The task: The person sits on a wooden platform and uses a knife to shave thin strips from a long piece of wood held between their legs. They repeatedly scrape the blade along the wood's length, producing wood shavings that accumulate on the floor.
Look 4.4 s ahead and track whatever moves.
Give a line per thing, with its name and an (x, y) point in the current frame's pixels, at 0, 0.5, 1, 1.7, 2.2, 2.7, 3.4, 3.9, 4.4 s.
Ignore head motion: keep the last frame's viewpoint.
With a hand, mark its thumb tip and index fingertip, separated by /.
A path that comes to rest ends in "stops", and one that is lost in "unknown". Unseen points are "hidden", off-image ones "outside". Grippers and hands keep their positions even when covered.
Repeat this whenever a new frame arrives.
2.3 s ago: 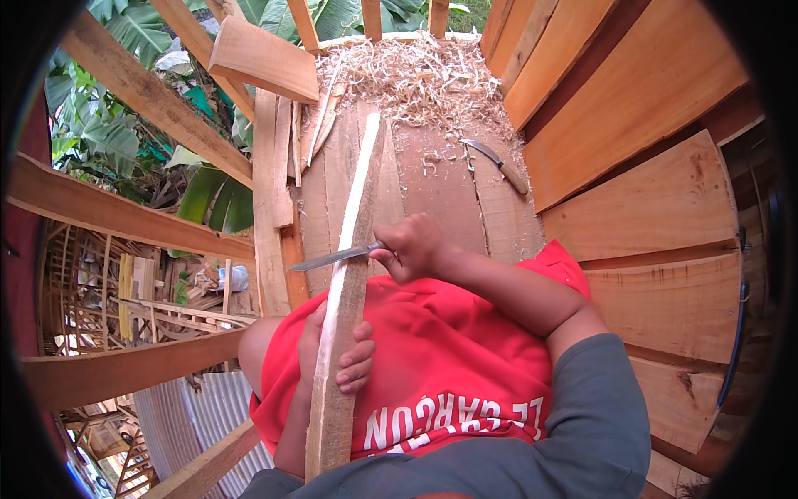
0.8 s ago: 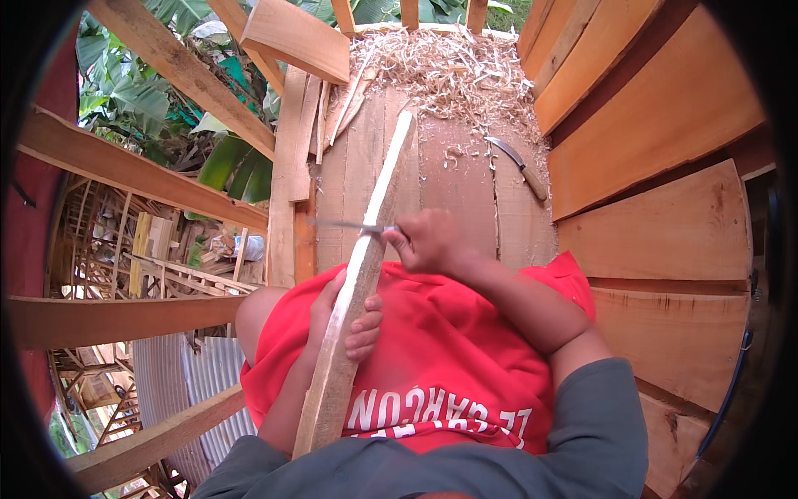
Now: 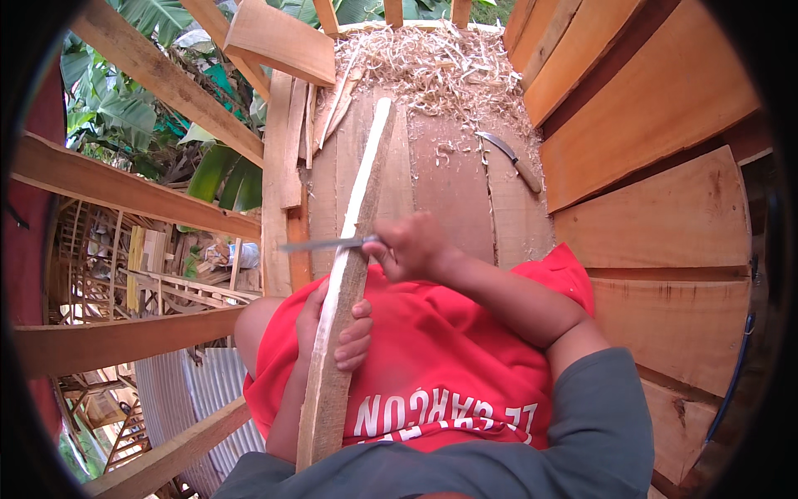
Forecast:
long wooden stick: (347, 272) (350, 273) (350, 268) (364, 271) (377, 287) (384, 288) (381, 281) (376, 278) (410, 281)
straight-bladed knife: (358, 242) (358, 230) (360, 224) (411, 157) (417, 179) (422, 188) (431, 162) (412, 172) (439, 182)
left hand: (324, 276)/(351, 307) (323, 274)/(352, 304) (326, 276)/(354, 305) (344, 282)/(369, 314) (376, 292)/(384, 320) (383, 295)/(389, 324) (371, 293)/(383, 323) (365, 298)/(380, 331) (399, 287)/(406, 320)
right hand: (367, 243)/(395, 241) (363, 245)/(389, 245) (371, 225)/(394, 229) (411, 174)/(428, 189) (423, 184)/(442, 190) (437, 180)/(454, 185) (429, 163)/(446, 175) (424, 177)/(439, 189) (450, 185)/(460, 198)

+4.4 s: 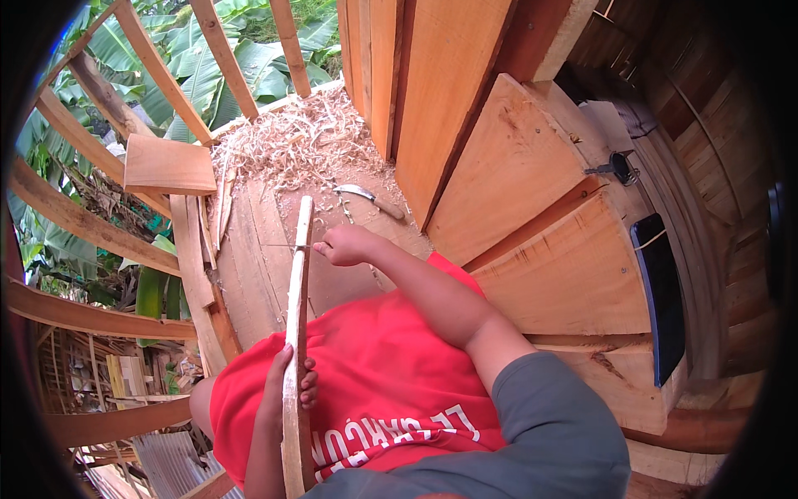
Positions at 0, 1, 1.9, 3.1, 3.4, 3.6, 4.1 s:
long wooden stick: (297, 337) (297, 318) hidden (291, 321) (284, 334) (287, 345) (279, 357)
straight-bladed knife: (309, 247) (304, 250) (306, 246) (297, 265) (287, 283) (300, 259) (312, 212)
right hand: (317, 247)/(334, 253) (314, 249)/(330, 256) (314, 246)/(329, 255) (306, 263)/(323, 264) (297, 276)/(314, 275) (310, 258)/(327, 259) (318, 224)/(337, 223)

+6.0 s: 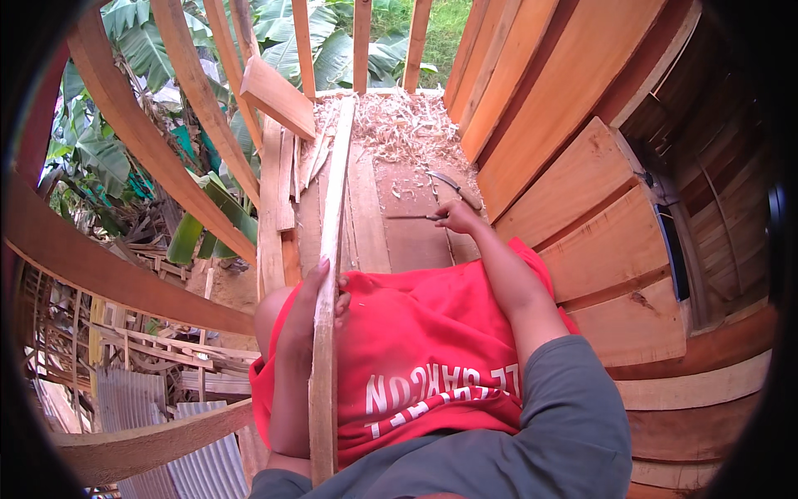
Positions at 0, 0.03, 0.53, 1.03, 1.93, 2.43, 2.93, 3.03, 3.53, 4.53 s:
long wooden stick: (328, 274) (325, 276) (333, 265) (330, 264) (300, 309) (290, 379) (296, 356) (316, 318) (376, 240) (365, 248)
straight-bladed knife: (428, 217) (421, 229) (416, 250) (399, 210) (412, 226) (322, 147) (386, 65) (422, 42) (464, 118) (391, 209)
left hand: (328, 260)/(345, 287) (326, 261)/(344, 288) (329, 260)/(346, 284) (326, 259)/(343, 282) (291, 276)/(314, 304) (270, 350)/(315, 374) (276, 287)/(325, 333) (322, 246)/(350, 295) (388, 202)/(396, 233) (363, 234)/(377, 255)
right hand: (440, 225)/(439, 216) (438, 234)/(434, 226) (428, 242)/(421, 234) (406, 224)/(405, 216) (403, 245)/(415, 247) (301, 189)/(323, 180) (389, 77)/(411, 92) (428, 56)/(437, 69) (473, 134)/(480, 133) (403, 212)/(414, 228)

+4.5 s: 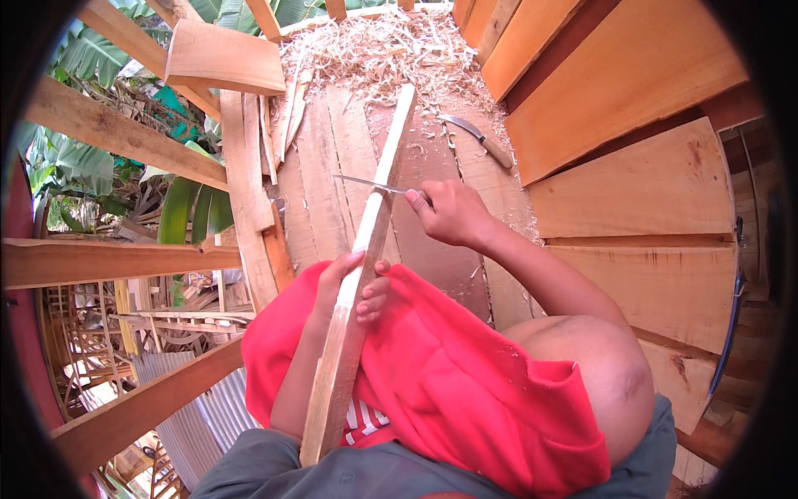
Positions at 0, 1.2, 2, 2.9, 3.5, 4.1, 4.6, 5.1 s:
long wooden stick: (362, 264) (350, 258) (356, 268) (350, 269) (349, 275) stops
straight-bladed knife: (394, 191) (367, 215) (384, 182) (369, 204) (373, 217) (369, 247) (370, 221) (396, 165)
left hand: (357, 245)/(378, 271) (332, 237)/(362, 268) (341, 242)/(369, 281) (342, 253)/(364, 275) (345, 256)/(364, 287) (369, 272)/(361, 292) stops
right hand: (411, 197)/(428, 213) (386, 193)/(406, 217) (398, 169)/(418, 192) (382, 188)/(407, 208) (384, 202)/(411, 219) (388, 239)/(408, 237) (383, 228)/(405, 224) (398, 184)/(416, 188)

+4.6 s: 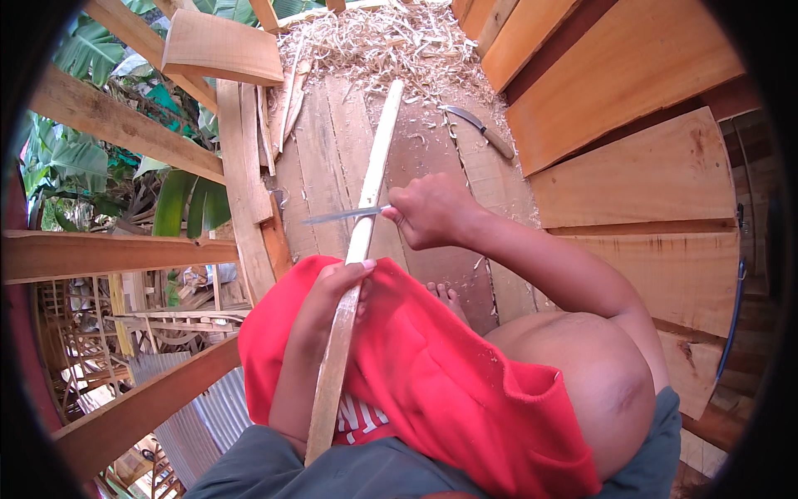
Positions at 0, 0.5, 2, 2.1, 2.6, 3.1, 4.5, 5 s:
long wooden stick: (354, 264) (359, 264) (357, 265) (349, 270) (347, 264) (339, 264) (342, 263) (335, 271)
straight-bladed knife: (373, 211) (398, 153) (385, 166) (368, 195) (379, 163) (424, 144) (432, 218) (432, 218)
left hand: (370, 261)/(363, 284) (373, 263)/(367, 284) (373, 268)/(365, 284) (370, 270)/(363, 287) (364, 267)/(357, 284) (356, 269)/(350, 291) (360, 272)/(355, 282) (351, 278)/(346, 292)
right hand: (386, 217)/(408, 214) (400, 173)/(419, 177) (397, 175)/(417, 176) (393, 185)/(414, 184) (391, 171)/(410, 173) (431, 151)/(441, 160) (461, 209)/(507, 217) (559, 432)/(612, 413)

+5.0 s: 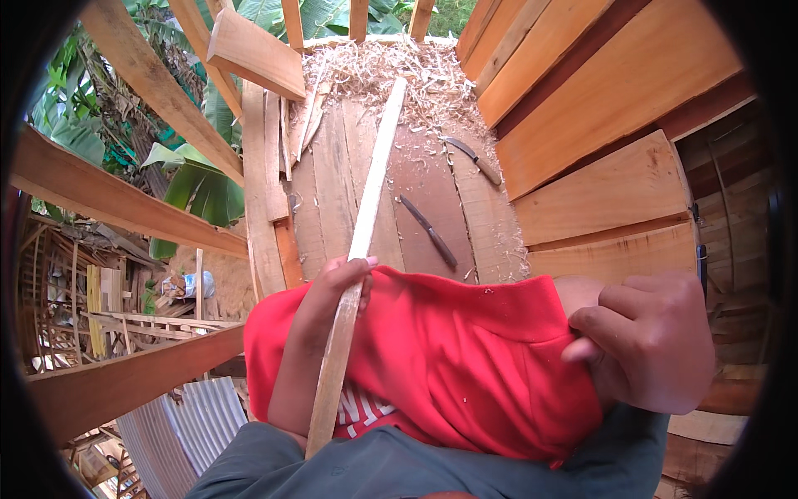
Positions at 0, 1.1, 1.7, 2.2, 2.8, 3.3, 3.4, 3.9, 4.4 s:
long wooden stick: (357, 256) (355, 268) (360, 265) (349, 234) (310, 224) (377, 248) (378, 250) (361, 244) (311, 236)
straight-bladed knife: (429, 230) (429, 230) (429, 230) (429, 230) (429, 230) (429, 230) (426, 223) (448, 180) (412, 344)
red cloth with white lettering: (443, 362) (471, 349) (457, 363) (457, 363) (470, 360) (473, 362) (470, 346) stops
left hand: (372, 261)/(363, 276) (370, 269)/(368, 278) (375, 271)/(371, 284) (349, 251)/(358, 261) (295, 237)/(320, 245) (382, 246)/(389, 259) (387, 248)/(392, 261) (370, 241)/(377, 255) (311, 226)/(327, 236)
right hand: (562, 348)/(599, 326) (655, 278)/(665, 271) (471, 162)/(467, 157) (425, 232)/(441, 225) (418, 318)/(389, 314) (402, 282)/(408, 281) (409, 234)/(420, 229) (444, 199)/(452, 197) (431, 365)/(437, 345)

